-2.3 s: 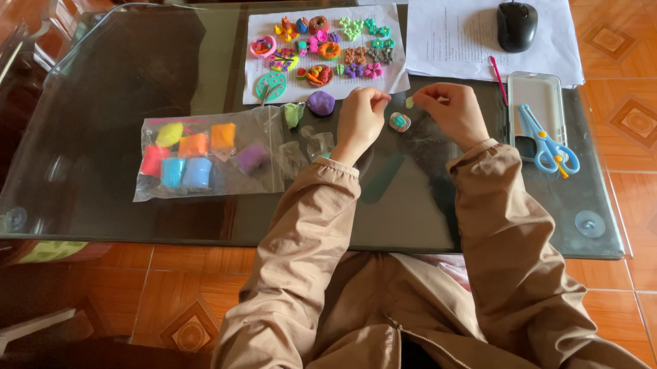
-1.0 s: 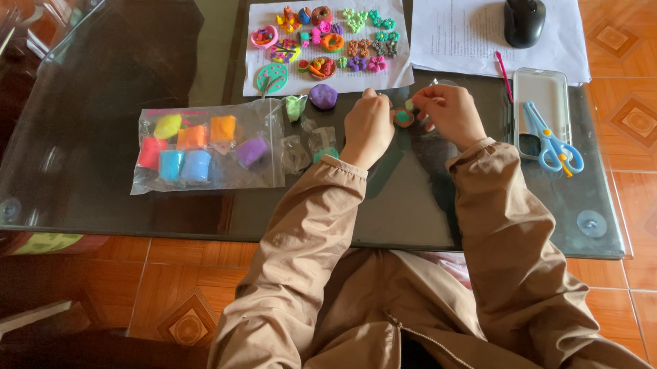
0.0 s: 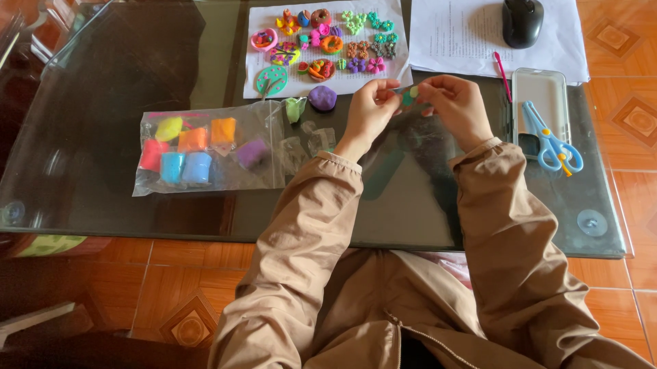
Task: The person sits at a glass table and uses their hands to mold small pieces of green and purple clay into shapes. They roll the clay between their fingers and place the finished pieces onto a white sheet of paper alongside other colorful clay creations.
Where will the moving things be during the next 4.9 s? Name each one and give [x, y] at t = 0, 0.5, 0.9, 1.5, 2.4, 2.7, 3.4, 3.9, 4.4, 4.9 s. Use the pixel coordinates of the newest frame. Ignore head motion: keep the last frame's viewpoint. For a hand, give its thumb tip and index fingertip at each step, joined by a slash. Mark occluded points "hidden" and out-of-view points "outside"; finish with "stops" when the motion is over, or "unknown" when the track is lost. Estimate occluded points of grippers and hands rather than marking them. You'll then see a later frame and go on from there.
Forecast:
left hand: [400, 96]/[398, 85] [400, 90]/[402, 77] [400, 89]/[403, 79] [401, 90]/[404, 78] [405, 94]/[407, 77] [405, 92]/[407, 77] [409, 97]/[409, 77] [405, 92]/[405, 67] [408, 89]/[407, 68] [410, 89]/[410, 71]

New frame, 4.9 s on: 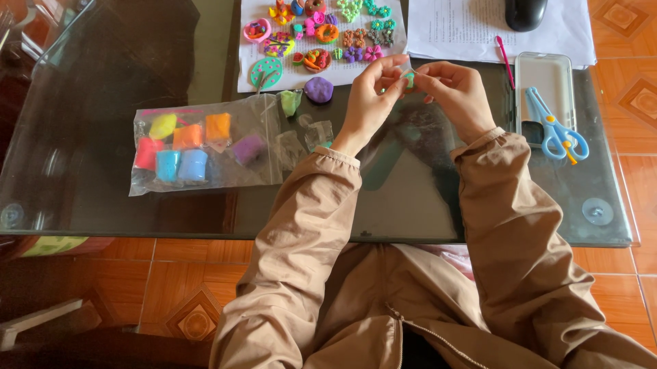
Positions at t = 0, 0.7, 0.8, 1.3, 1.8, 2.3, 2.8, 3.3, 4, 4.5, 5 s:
left hand: [407, 79]/[407, 59] [411, 81]/[411, 59] [412, 82]/[413, 59] [399, 70]/[394, 52] [404, 73]/[399, 56] [407, 75]/[402, 58] [411, 76]/[406, 57] [413, 80]/[406, 58] [410, 80]/[407, 56] [407, 76]/[400, 52] [407, 76]/[401, 54]

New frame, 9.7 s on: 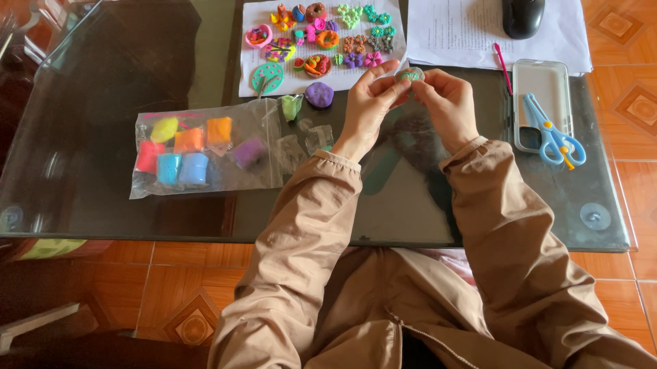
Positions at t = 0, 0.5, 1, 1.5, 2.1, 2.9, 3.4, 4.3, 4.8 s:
brown and teal clay disc: [410, 76] [408, 77] [409, 78] [412, 76] [408, 80] [411, 77] [409, 83] [408, 93] [407, 93]
small light green clay piece: [411, 76] [409, 76] hidden hidden hidden [412, 77] [409, 83] [408, 93] [407, 93]
left hand: [406, 82]/[398, 63] [406, 82]/[397, 65] [404, 79]/[393, 57] [402, 77]/[403, 71] [404, 78]/[404, 75] [400, 73]/[404, 69] [402, 78]/[402, 80] [402, 88]/[402, 91] [402, 84]/[401, 83]
right hand: [415, 82]/[412, 89] [415, 82]/[413, 92] [412, 84]/[410, 84] [411, 80]/[414, 83] [413, 75]/[410, 82] [427, 69]/[417, 78] [421, 74]/[410, 82] [419, 81]/[411, 90] [420, 80]/[411, 83]

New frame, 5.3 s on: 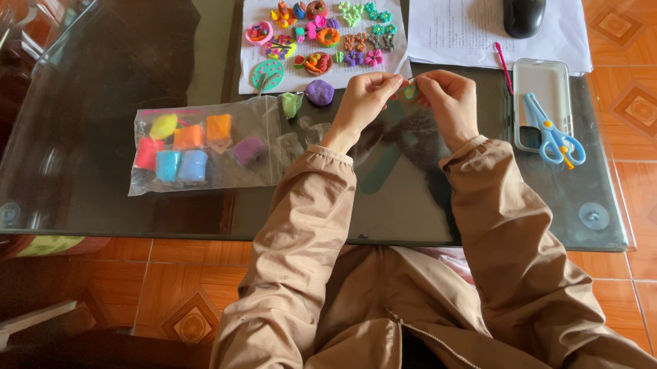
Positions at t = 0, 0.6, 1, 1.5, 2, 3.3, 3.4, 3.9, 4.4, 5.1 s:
brown and teal clay disc: [410, 92] [408, 94] [407, 94] [407, 89] [408, 88] [406, 87] [406, 87] [411, 79] [409, 77] [406, 82]
small light green clay piece: [410, 92] [407, 94] [406, 94] [407, 89] [407, 88] [406, 87] [406, 87] [411, 79] [409, 77] hidden
left hand: [403, 78]/[404, 81] [411, 82]/[409, 85] [410, 83]/[407, 83] [401, 71]/[402, 78] [404, 76]/[404, 77] [403, 75]/[400, 76] [403, 75]/[400, 77] [396, 72]/[402, 69] [402, 75]/[399, 62] [400, 76]/[396, 52]

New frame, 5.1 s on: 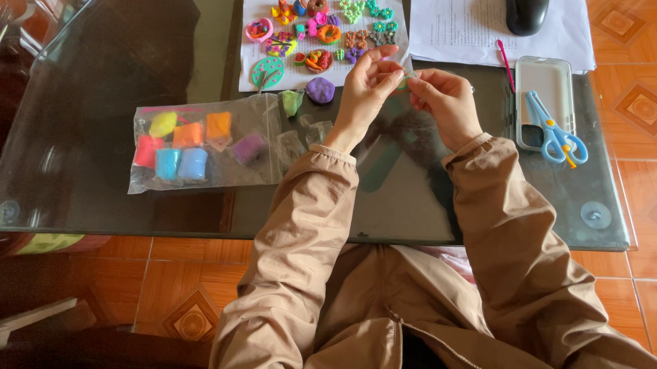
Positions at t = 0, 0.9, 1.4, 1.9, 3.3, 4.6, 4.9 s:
brown and teal clay disc: [408, 80] [399, 78] [403, 76] [401, 118] hidden hidden hidden
small light green clay piece: hidden [398, 78] [399, 99] [400, 118] hidden hidden hidden
purple clay disc with yellow decoration: [320, 90] [320, 90] [320, 90] [320, 90] [320, 90] [331, 83] [334, 83]
left hand: [402, 74]/[397, 49] [393, 70]/[385, 52] [401, 74]/[392, 57] [382, 55]/[378, 49] [310, 180]/[316, 175] [327, 181]/[326, 173] [326, 181]/[325, 174]
right hand: [411, 79]/[408, 84] [416, 73]/[412, 83] [416, 75]/[413, 84] [416, 108]/[419, 120] [351, 116]/[347, 111] [341, 78]/[338, 69] [341, 78]/[339, 69]

